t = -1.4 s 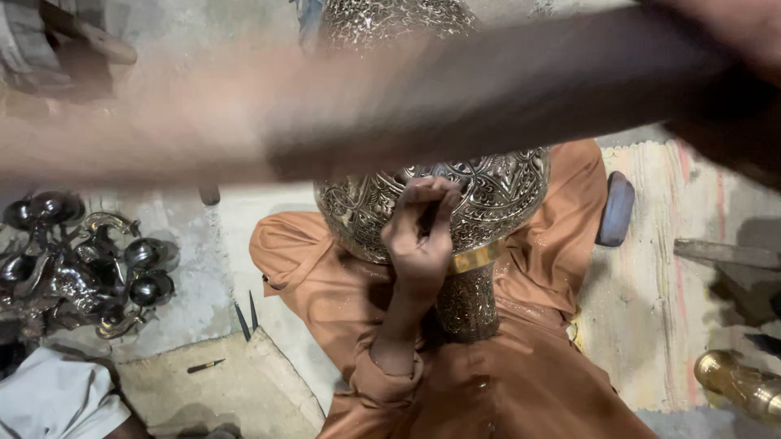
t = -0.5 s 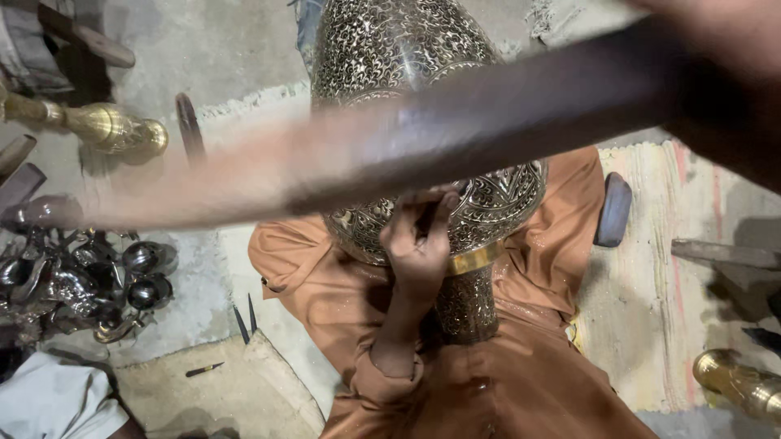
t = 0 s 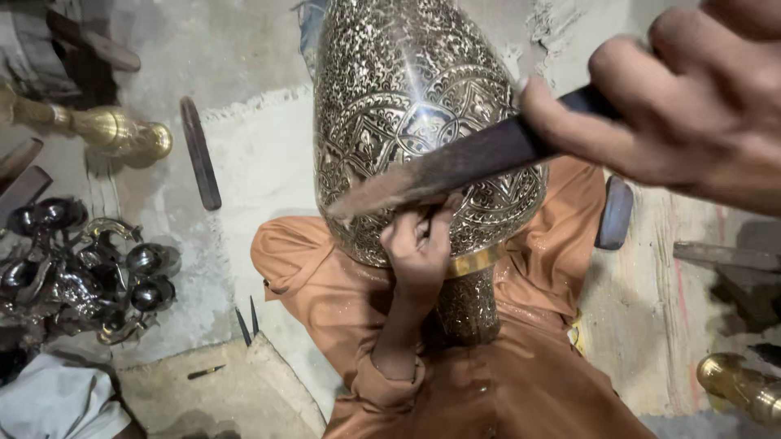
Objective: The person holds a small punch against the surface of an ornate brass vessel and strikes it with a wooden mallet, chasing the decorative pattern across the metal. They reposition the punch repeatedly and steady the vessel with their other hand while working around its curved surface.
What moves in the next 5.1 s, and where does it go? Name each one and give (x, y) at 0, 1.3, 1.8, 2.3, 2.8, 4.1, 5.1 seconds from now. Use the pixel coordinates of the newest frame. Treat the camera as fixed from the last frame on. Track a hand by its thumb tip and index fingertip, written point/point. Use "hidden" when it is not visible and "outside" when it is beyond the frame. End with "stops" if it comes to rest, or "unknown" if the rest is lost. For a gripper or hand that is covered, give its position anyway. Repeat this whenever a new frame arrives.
dark wooden mallet stick: (482, 155) (481, 154) (401, 128) (354, 108) (390, 141) (425, 157) (437, 167)
left hand: (452, 204)/(443, 196) (451, 205)/(442, 194) (450, 206)/(443, 200) (448, 208)/(442, 202) (446, 209)/(437, 208) stops
right hand: (615, 111)/(548, 79) (608, 113)/(548, 89) (586, 141)/(531, 98) (582, 136)/(542, 61) (574, 140)/(526, 71) (589, 133)/(542, 59) (587, 145)/(536, 68)

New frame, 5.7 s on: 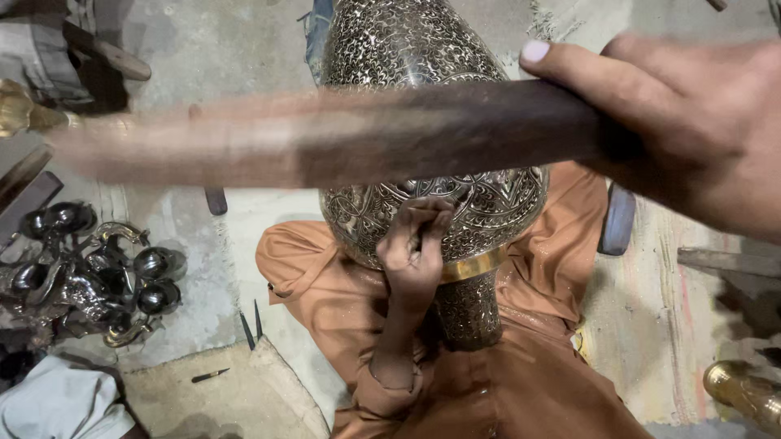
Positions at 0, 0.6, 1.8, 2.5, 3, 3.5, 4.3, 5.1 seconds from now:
dark wooden mallet stick: (378, 134) (354, 167) (482, 162) (646, 74) (681, 103) (710, 120) (603, 128) (564, 105)
small brown punch: (420, 228) (410, 237) (413, 227) (247, 251) (213, 259) (381, 189) (460, 176) (460, 176)
left hand: (441, 218)/(442, 216) (436, 216)/(422, 235) (440, 210)/(427, 202) (276, 242)/(258, 240) (240, 254)/(216, 249) (402, 205)/(390, 180) (460, 200)/(467, 162) (461, 198)/(469, 164)
right hand: (614, 150)/(557, 81) (575, 164)/(546, 80) (633, 109)/(571, 91) (658, 163)/(680, 144) (652, 198)/(657, 171) (670, 195)/(674, 167) (665, 171)/(678, 126) (652, 141)/(656, 115)

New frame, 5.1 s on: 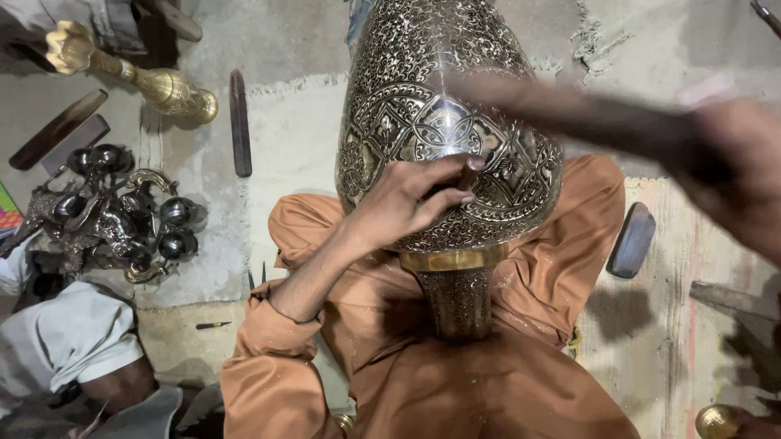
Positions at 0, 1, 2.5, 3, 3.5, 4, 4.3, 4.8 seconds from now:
dark wooden mallet stick: (592, 119) (603, 118) (704, 100) (559, 151) (637, 145) (700, 96) (575, 155) (591, 137)
right hand: (675, 171)/(684, 144) (652, 166)/(671, 149) (625, 180)/(676, 140) (621, 195)/(623, 144) (620, 179)/(692, 115) (616, 177)/(671, 138) (631, 181)/(631, 128) (620, 166)/(649, 153)

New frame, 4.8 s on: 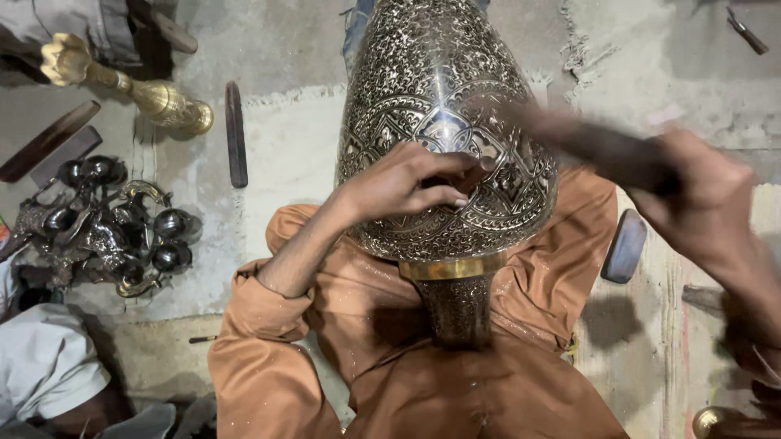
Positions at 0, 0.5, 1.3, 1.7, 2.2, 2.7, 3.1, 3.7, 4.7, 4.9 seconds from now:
dark wooden mallet stick: (586, 143) (648, 128) (630, 143) (635, 114) (554, 148) (570, 156) (677, 109) (598, 184) (595, 184) (599, 195)
small brown punch: (477, 173) (476, 171) (471, 170) (472, 170) (473, 172) (473, 174) (476, 175) (481, 183) (486, 190) (484, 189)
left hand: (467, 203)/(489, 162) (465, 201)/(487, 161) (461, 198)/(481, 161) (459, 199)/(480, 163) (461, 198)/(480, 176) (461, 200)/(477, 158) (461, 202)/(485, 169) (464, 209)/(496, 174) (464, 208)/(497, 193) (464, 214)/(499, 192)
right hand: (615, 170)/(643, 156) (612, 176)/(673, 116) (603, 177)/(630, 124) (604, 176)/(635, 146) (616, 176)/(614, 132) (598, 188)/(604, 140) (603, 181)/(645, 155) (586, 210)/(608, 176) (617, 206)/(642, 179) (597, 212)/(619, 192)

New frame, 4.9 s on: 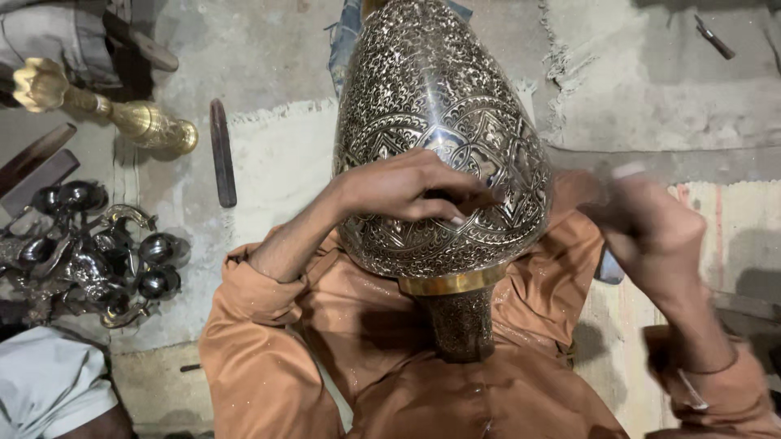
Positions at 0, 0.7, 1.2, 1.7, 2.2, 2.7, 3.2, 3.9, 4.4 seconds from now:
dark wooden mallet stick: (592, 199) (683, 143) (536, 189) (608, 185) (591, 204) (563, 196) (602, 196) (634, 165) (630, 173)
small brown punch: (481, 199) (478, 194) (468, 201) (476, 201) (477, 205) (475, 206) (478, 207) (411, 160) (482, 206)
left hand: (463, 225)/(496, 202) (454, 221)/(488, 191) (457, 218)/(492, 197) (452, 222)/(489, 200) (451, 220)/(488, 205) (452, 221)/(488, 211) (453, 220)/(484, 213) (408, 196)/(419, 157) (465, 231)/(495, 196)
right hand: (591, 215)/(611, 195) (583, 197)/(613, 174) (583, 209)/(590, 171) (572, 215)/(634, 156) (576, 221)/(591, 181) (589, 214)/(604, 188) (597, 223)/(636, 173) (573, 247)/(598, 241) (618, 245)/(660, 222)

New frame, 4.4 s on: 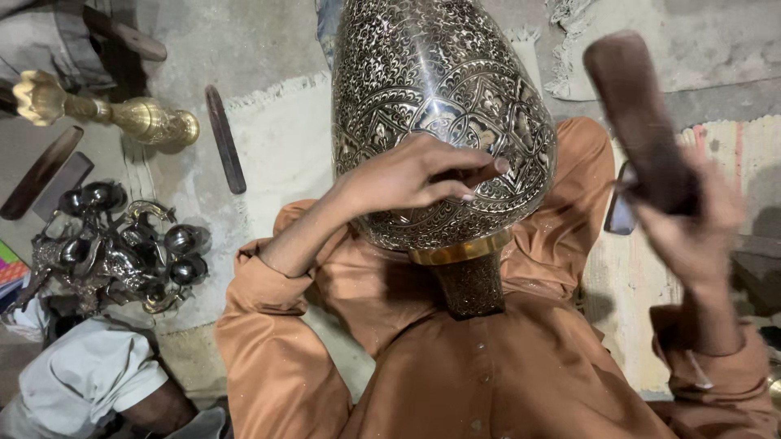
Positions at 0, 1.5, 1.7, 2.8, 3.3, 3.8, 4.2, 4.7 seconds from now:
dark wooden mallet stick: (641, 122) (719, 102) (623, 133) (726, 126) (615, 130) (536, 139) (600, 112) (523, 135)
small brown punch: (487, 173) (477, 150) (476, 150) (474, 149) (471, 153) (466, 153) (469, 151) (465, 157)
left hand: (471, 199)/(499, 162) (462, 183)/(489, 142) (463, 183)/(486, 140) (454, 181)/(485, 139) (450, 182)/(474, 151) (457, 177)/(476, 150) (448, 180)/(476, 143) (453, 178)/(474, 160)
right hand: (628, 197)/(671, 171) (626, 160)/(693, 112) (614, 163)/(681, 109) (639, 148)/(678, 120) (603, 158)/(626, 146) (597, 168)/(609, 125) (599, 137)/(620, 112) (586, 156)/(588, 105)

